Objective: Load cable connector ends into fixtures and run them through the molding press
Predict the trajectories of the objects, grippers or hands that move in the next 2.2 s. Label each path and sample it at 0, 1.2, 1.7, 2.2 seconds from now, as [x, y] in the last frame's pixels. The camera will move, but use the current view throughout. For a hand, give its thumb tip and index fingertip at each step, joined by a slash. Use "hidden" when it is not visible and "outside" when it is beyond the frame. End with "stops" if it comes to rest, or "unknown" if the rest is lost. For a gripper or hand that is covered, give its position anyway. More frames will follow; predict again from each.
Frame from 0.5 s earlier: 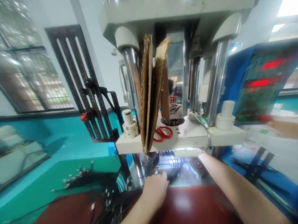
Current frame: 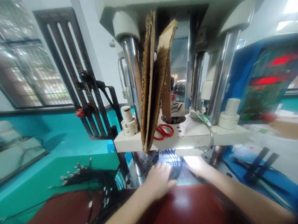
left hand: [176, 180]/[172, 171] [166, 163]/[174, 155] [157, 154]/[160, 149] unknown
right hand: [180, 154]/[179, 151] [186, 156]/[180, 156] unknown

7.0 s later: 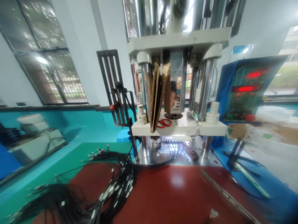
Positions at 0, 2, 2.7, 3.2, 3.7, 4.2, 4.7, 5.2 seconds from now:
long metal fixture bar: [228, 197] [228, 197] [228, 197] [228, 197] [222, 193] [211, 197] [203, 197] [203, 195]
bunch of black cables with connectors: hidden hidden outside outside outside [206, 222] [207, 220] [205, 219]

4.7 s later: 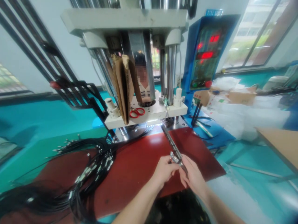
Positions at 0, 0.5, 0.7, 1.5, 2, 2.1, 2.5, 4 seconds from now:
long metal fixture bar: [175, 149] [174, 149] [177, 148] [173, 150] [172, 149] [172, 149] [168, 150] [171, 152]
bunch of black cables with connectors: [172, 161] [172, 161] [169, 159] [164, 157] [167, 158] [167, 158] [165, 160] [160, 165]
left hand: [180, 165]/[177, 167] [177, 162]/[175, 165] [176, 159]/[173, 165] [170, 154]/[168, 156] [173, 157]/[169, 161] [173, 157]/[170, 161] [172, 157]/[170, 161] [162, 151]/[158, 156]
right hand: [182, 156]/[175, 156] [181, 157]/[175, 154] [183, 158]/[178, 151] [180, 157]/[176, 152] [180, 158]/[175, 152] [180, 158]/[175, 152] [176, 160]/[172, 153] [178, 159]/[174, 154]

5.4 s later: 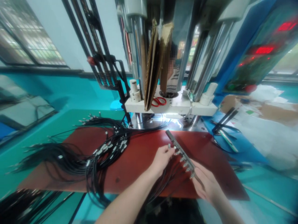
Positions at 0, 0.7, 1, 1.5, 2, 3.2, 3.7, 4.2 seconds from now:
long metal fixture bar: [184, 156] [182, 155] [186, 155] [184, 156] [181, 156] [177, 154] stops
bunch of black cables with connectors: [159, 127] [159, 127] [159, 127] [159, 127] [159, 127] [162, 122] [161, 121] [163, 125]
left hand: [175, 147]/[173, 154] [173, 149]/[171, 155] [161, 140]/[164, 147] [170, 146]/[169, 153] [168, 144]/[167, 152] [160, 133]/[158, 128] [160, 133]/[159, 128] [161, 135]/[161, 134]

